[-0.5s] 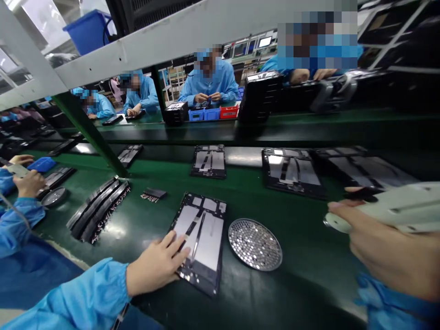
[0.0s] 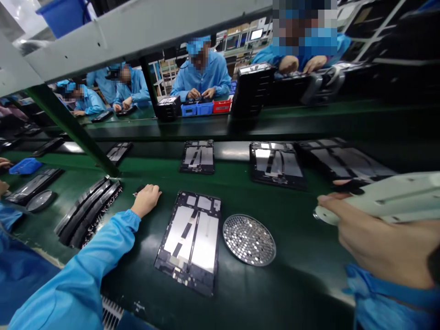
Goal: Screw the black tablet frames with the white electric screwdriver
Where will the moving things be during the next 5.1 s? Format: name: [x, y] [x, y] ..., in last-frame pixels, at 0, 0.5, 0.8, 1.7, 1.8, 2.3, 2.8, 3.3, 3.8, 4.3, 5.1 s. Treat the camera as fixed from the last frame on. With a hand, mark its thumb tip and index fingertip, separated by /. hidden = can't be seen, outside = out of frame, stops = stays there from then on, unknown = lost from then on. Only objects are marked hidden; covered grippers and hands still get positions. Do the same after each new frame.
white electric screwdriver: hidden hidden [410, 195] [396, 198] [371, 201] [303, 201] [301, 202] [250, 194] [246, 199] [256, 196] [283, 200]
small black wired component: hidden [190, 189] [215, 198] hidden hidden hidden hidden hidden hidden hidden hidden
left hand: [164, 193]/[161, 187] [193, 193]/[193, 191] [218, 203]/[221, 200] [223, 226]/[227, 208] [221, 233]/[225, 214] [224, 251]/[227, 228] [224, 251]/[227, 227] [228, 249]/[228, 227] stops

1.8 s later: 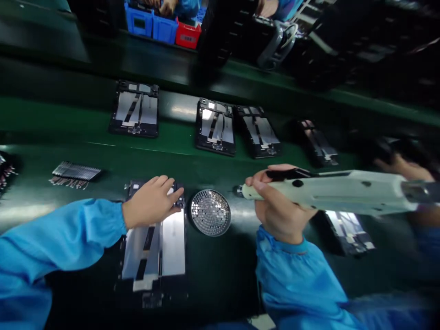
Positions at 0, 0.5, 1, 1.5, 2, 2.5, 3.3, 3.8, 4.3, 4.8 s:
white electric screwdriver: [330, 192] [276, 190] [274, 191] [239, 192] [228, 195] [242, 193] [264, 193] [263, 195] [225, 211] [217, 214]
left hand: [179, 209]/[182, 189] [182, 227]/[185, 204] [183, 227]/[186, 203] [188, 227]/[187, 204] [190, 227]/[189, 205] [189, 227]/[188, 204] [189, 227]/[188, 205] [189, 227]/[188, 205] [190, 226]/[187, 208] [193, 226]/[187, 212]
right hand: [255, 182]/[271, 173] [219, 187]/[230, 177] [218, 187]/[227, 181] [201, 195]/[203, 180] [199, 196]/[199, 185] [206, 194]/[210, 180] [218, 192]/[225, 184] [219, 193]/[226, 183] [196, 211]/[196, 194] [193, 211]/[194, 202]

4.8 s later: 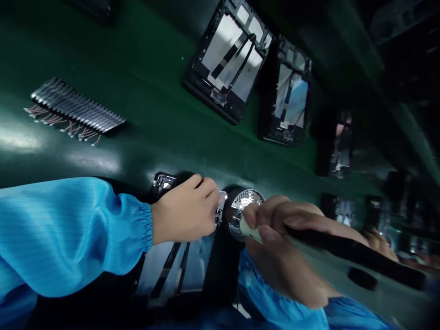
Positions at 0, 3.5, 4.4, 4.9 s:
white electric screwdriver: [351, 272] hidden [372, 226] [368, 227]
black tablet frame: hidden [175, 139] [179, 244] [179, 244]
left hand: [217, 219]/[211, 200] [164, 208]/[187, 182] [114, 125]/[100, 122] [116, 134]/[117, 127]

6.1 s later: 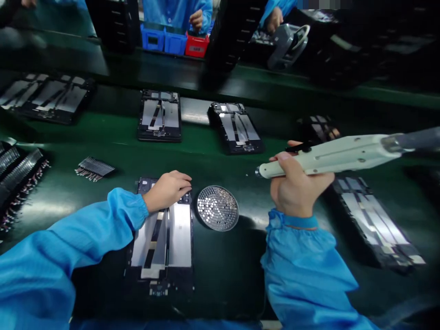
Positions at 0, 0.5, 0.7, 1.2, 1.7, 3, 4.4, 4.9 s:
white electric screwdriver: [333, 156] [298, 170] [250, 174] [228, 177] [223, 177] [219, 177] [255, 187] [251, 188]
left hand: [190, 185]/[191, 188] [190, 215]/[192, 194] [194, 221]/[191, 197] [198, 220]/[195, 198] [198, 218]/[194, 199] [197, 215]/[193, 204] [195, 216]/[193, 198] [196, 218]/[193, 198]
right hand: [278, 151]/[294, 149] [247, 164]/[262, 153] [210, 177]/[219, 162] [203, 181]/[206, 167] [202, 181]/[206, 169] [203, 181]/[208, 165] [224, 191]/[232, 174] [218, 192]/[222, 178]

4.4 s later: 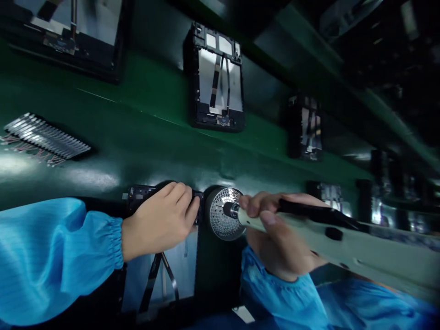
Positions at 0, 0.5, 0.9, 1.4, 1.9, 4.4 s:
white electric screwdriver: [347, 243] [336, 239] [321, 266] [291, 258] [316, 266] [365, 188]
left hand: [198, 220]/[197, 196] [199, 222]/[197, 196] [199, 224]/[191, 204] [200, 225]/[193, 208] [187, 212]/[180, 196] outside
right hand: [263, 215]/[295, 201] [250, 210]/[275, 201] [241, 229]/[273, 217] [228, 226]/[242, 221] [215, 220]/[234, 214] [321, 168]/[315, 169]

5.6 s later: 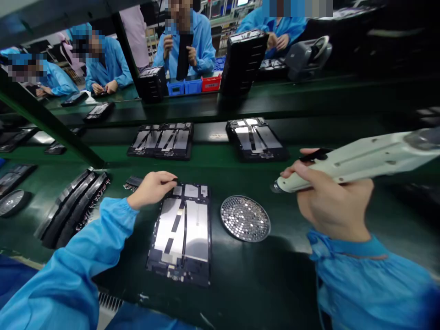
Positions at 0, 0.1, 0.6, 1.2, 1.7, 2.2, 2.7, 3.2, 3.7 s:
white electric screwdriver: [357, 160] [355, 161] [359, 164] [283, 185] [271, 187] [240, 174] [225, 176] [229, 175] [264, 189]
small black wired component: [175, 180] [191, 179] hidden hidden hidden hidden hidden hidden hidden
left hand: [175, 182]/[176, 184] [191, 183]/[193, 182] [210, 197]/[211, 195] [216, 225]/[217, 205] stops
right hand: [292, 166]/[305, 159] [293, 166]/[305, 161] [294, 168]/[304, 157] [247, 193]/[248, 179] [243, 194]/[241, 183] [226, 180]/[231, 171] [216, 180]/[217, 170] [217, 181]/[218, 173] [241, 198]/[238, 183]

